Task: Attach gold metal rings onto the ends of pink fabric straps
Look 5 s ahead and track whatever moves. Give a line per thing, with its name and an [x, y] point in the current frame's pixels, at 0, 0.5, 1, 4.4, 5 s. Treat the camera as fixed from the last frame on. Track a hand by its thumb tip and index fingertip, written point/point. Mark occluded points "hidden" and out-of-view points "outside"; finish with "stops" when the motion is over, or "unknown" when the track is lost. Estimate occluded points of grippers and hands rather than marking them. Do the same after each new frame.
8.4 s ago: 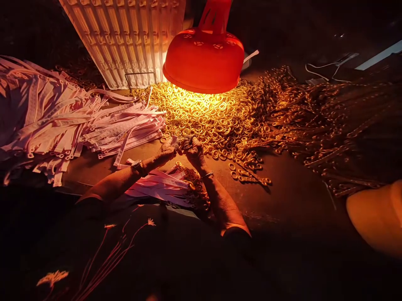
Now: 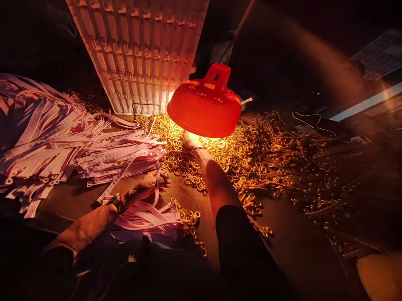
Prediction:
gold metal ring clasp: hidden hidden [183, 183] [182, 182] [184, 197]
left hand: [175, 176]/[174, 176] [170, 184]/[170, 180] [180, 196]/[183, 182] [185, 183]/[172, 186] [182, 193]/[175, 192]

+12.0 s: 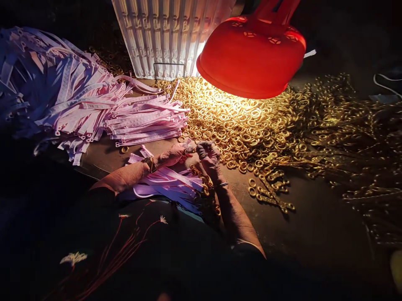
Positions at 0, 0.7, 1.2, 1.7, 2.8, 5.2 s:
gold metal ring clasp: [197, 148] [198, 147] [201, 149] [201, 170] hidden hidden
left hand: [197, 147]/[192, 149] [199, 145]/[190, 149] [202, 153]/[194, 153] [202, 164]/[195, 164] [194, 192]/[189, 191] unknown
right hand: [200, 144]/[199, 146] [201, 142]/[198, 150] [202, 140]/[203, 151] [192, 175]/[198, 169] [229, 175]/[228, 170] [207, 101]/[206, 100]

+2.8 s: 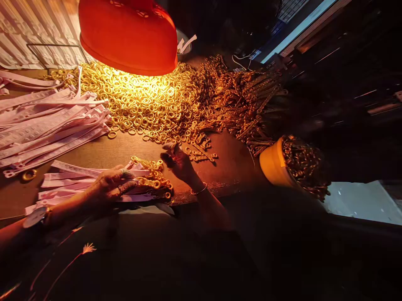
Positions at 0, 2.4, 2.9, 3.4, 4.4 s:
gold metal ring clasp: hidden hidden [132, 91] [131, 138] [129, 140]
right hand: [160, 151]/[160, 147] [124, 88]/[122, 87] [131, 96]/[127, 94] [130, 145]/[129, 138] [128, 139]/[132, 144]

